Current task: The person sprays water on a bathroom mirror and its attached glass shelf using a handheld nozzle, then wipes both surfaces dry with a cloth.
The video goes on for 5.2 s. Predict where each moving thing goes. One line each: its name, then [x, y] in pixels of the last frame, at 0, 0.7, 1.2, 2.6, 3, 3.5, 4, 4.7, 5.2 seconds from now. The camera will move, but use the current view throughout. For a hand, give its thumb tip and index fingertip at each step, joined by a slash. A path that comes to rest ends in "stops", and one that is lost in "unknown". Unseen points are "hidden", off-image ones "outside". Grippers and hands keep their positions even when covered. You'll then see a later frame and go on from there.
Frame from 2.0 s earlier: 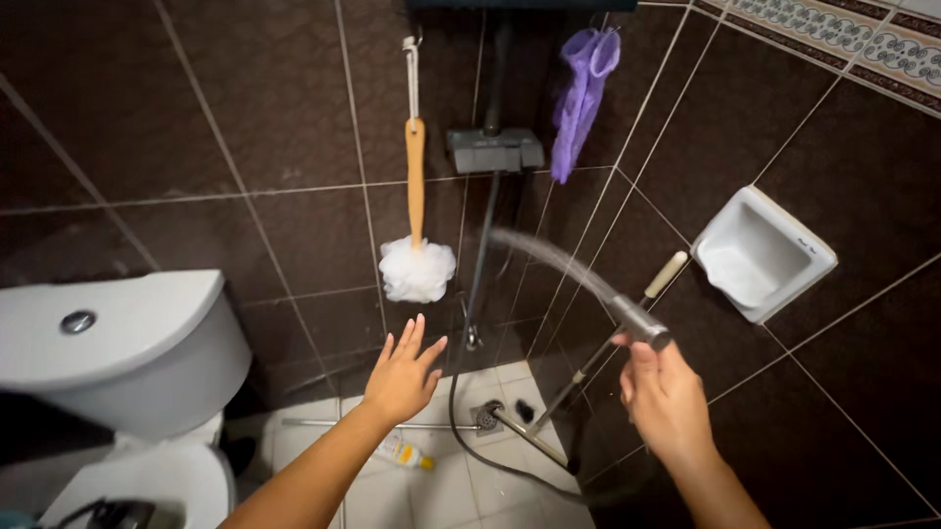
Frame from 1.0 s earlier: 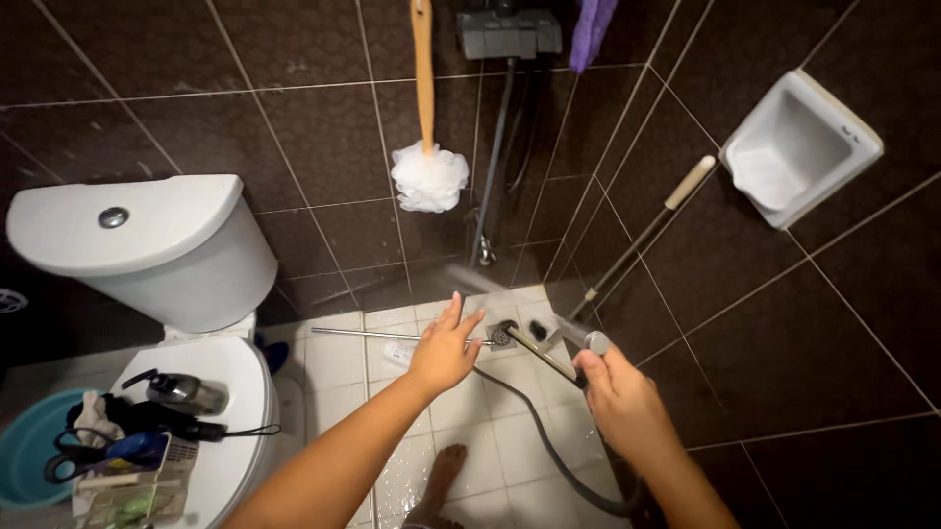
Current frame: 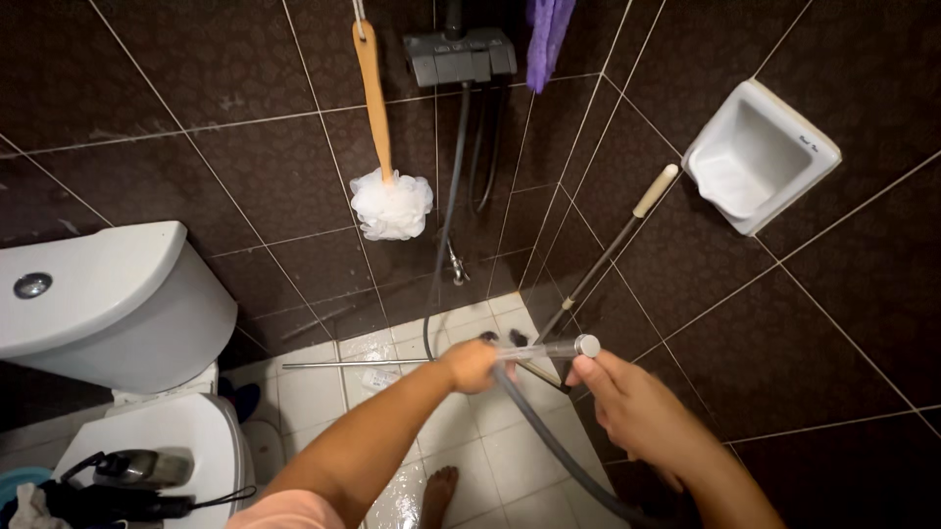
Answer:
metal handheld spray nozzle with gray hose: [585, 350] [664, 337] [588, 359] [532, 242] [481, 144] hidden hidden hidden hidden
left hand: [501, 382]/[506, 371] [464, 357]/[464, 354] [453, 374]/[457, 372] [349, 445]/[349, 422] [343, 447]/[346, 421] [190, 198]/[205, 182] outside/[23, 252] outside outside/[21, 272]
right hand: [584, 362]/[576, 386] [648, 354]/[629, 381] [576, 371]/[577, 393] [521, 267]/[506, 275] [461, 171]/[457, 192] unknown

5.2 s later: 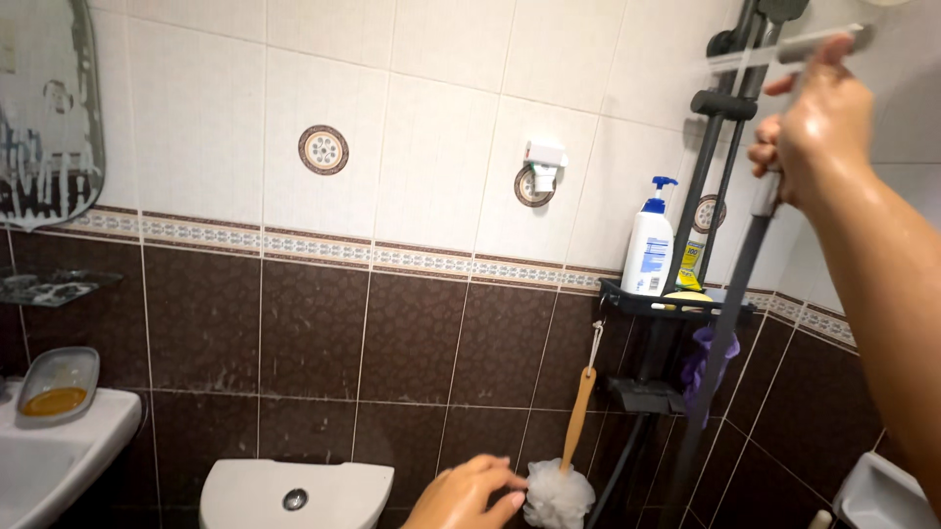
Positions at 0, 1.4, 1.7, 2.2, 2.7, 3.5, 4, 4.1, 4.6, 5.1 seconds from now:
metal handheld spray nozzle with gray hose: [816, 51] outside outside outside outside [555, 134] [592, 219] [594, 239] [579, 341] [569, 382]
left hand: [520, 499]/[520, 485] outside/[655, 0] [670, 12]/outside [624, 62]/[606, 59] [609, 133]/[582, 129] [606, 224]/[603, 249] [610, 309]/[611, 324] [608, 329]/[609, 342] [550, 370]/[549, 372] [522, 381]/[520, 382]
right hand: [845, 32]/[787, 92] outside outside outside outside/[541, 32] [557, 119]/[552, 177] [594, 210]/[584, 251] [595, 232]/[584, 272] [580, 336]/[572, 373] [565, 383]/[563, 416]

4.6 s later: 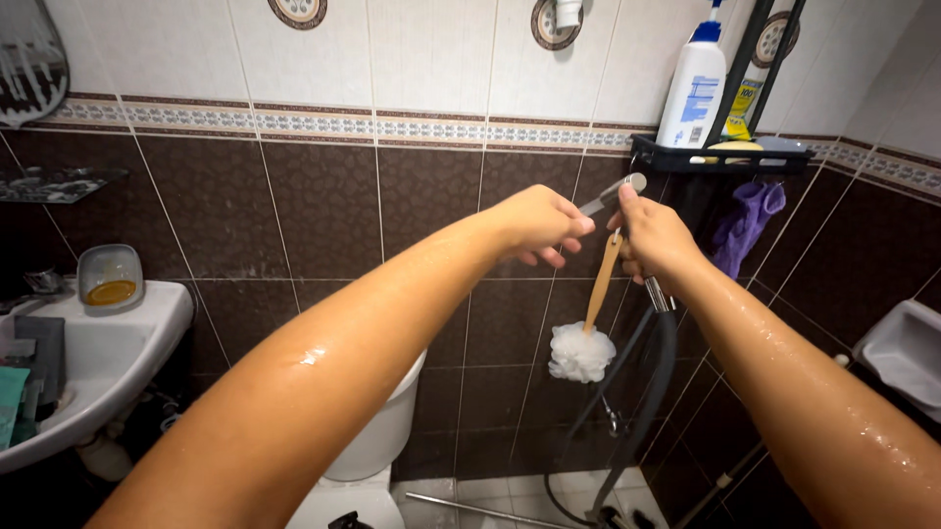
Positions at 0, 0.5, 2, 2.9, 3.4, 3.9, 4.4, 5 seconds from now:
metal handheld spray nozzle with gray hose: [623, 193] [608, 241] [606, 444] [718, 473] [775, 515] [723, 511] [638, 463] [568, 420]
left hand: [589, 225]/[587, 229] [556, 237]/[554, 241] [588, 383]/[589, 381] [712, 500]/[704, 481] outside/[758, 526] outside [641, 523]/[639, 508] outside/[532, 527]
right hand: [626, 187]/[613, 229] [603, 241]/[599, 276] [597, 447]/[593, 456] [709, 473]/[695, 480] [771, 515]/[754, 519] [720, 520]/outside [641, 474]/[627, 479] [568, 433]/[560, 445]

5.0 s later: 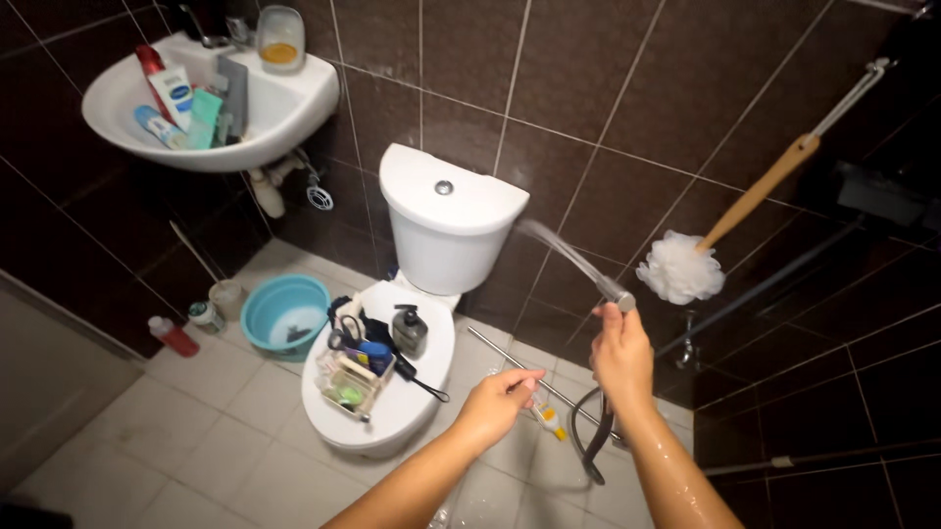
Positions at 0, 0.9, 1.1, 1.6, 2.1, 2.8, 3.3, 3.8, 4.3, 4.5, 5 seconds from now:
metal handheld spray nozzle with gray hose: [617, 297] [532, 186] [526, 83] outside hidden hidden hidden hidden outside outside outside
left hand: [531, 381]/[541, 373] [334, 357]/[359, 344] [325, 345]/[350, 332] [345, 276]/[371, 274] outside unknown
right hand: [609, 306]/[598, 317] [510, 198]/[512, 214] [501, 93]/[502, 129] outside unknown

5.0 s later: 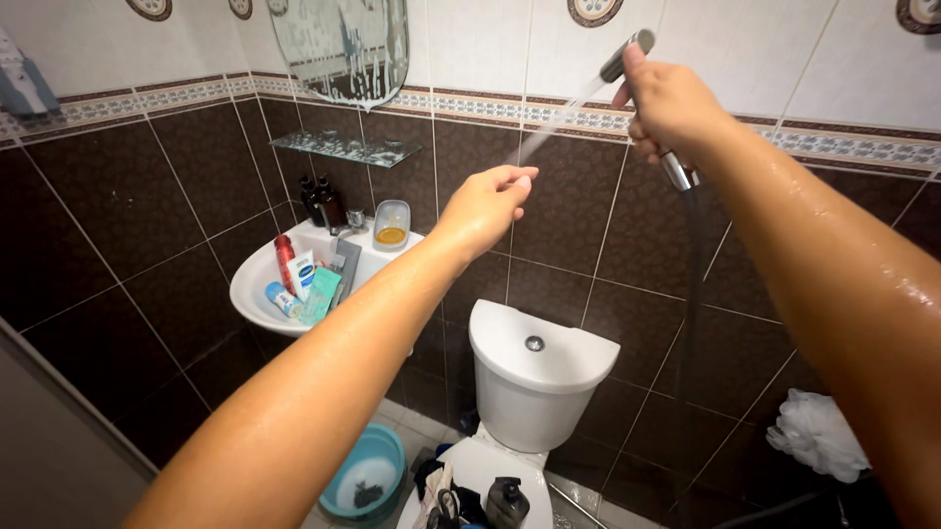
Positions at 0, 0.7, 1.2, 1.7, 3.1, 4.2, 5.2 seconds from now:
metal handheld spray nozzle with gray hose: [628, 57] [553, 170] [499, 182] [456, 104] [393, 126] [415, 158] outside
left hand: [526, 182]/[535, 174] [476, 222]/[485, 210] [407, 236]/[420, 226] [358, 244]/[374, 238] [322, 274]/[341, 267] [352, 242]/[366, 232] [332, 168]/[343, 157]
right hand: [631, 48]/[622, 107] [551, 168]/[556, 207] [494, 186]/[507, 215] [442, 105]/[456, 133] [390, 130]/[392, 158] [408, 164]/[416, 183] outside

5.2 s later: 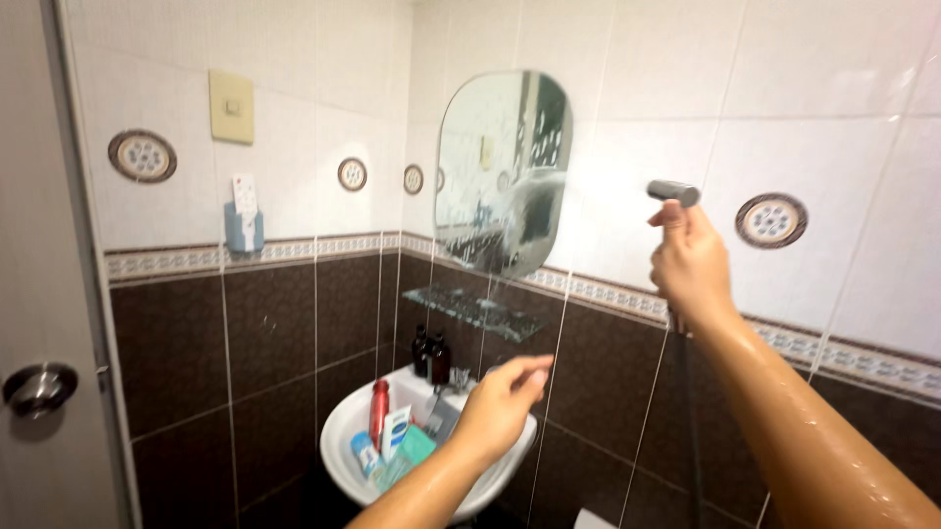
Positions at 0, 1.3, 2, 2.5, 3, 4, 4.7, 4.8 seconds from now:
metal handheld spray nozzle with gray hose: [673, 195] [591, 123] [592, 242] [600, 207] [649, 134] [596, 184] [638, 261] [628, 268]
left hand: [542, 376]/[548, 361] [453, 223]/[456, 211] [536, 310]/[539, 299] [584, 286]/[587, 260] [611, 229]/[622, 196] [585, 268]/[585, 243] [630, 343]/[633, 316] [622, 350]/[624, 322]
right hand: [669, 199]/[655, 227] [587, 123]/[579, 159] [589, 243]/[585, 269] [591, 211]/[592, 229] [640, 136]/[637, 143] [588, 186]/[585, 202] [635, 264]/[630, 285] [623, 270]/[621, 291]

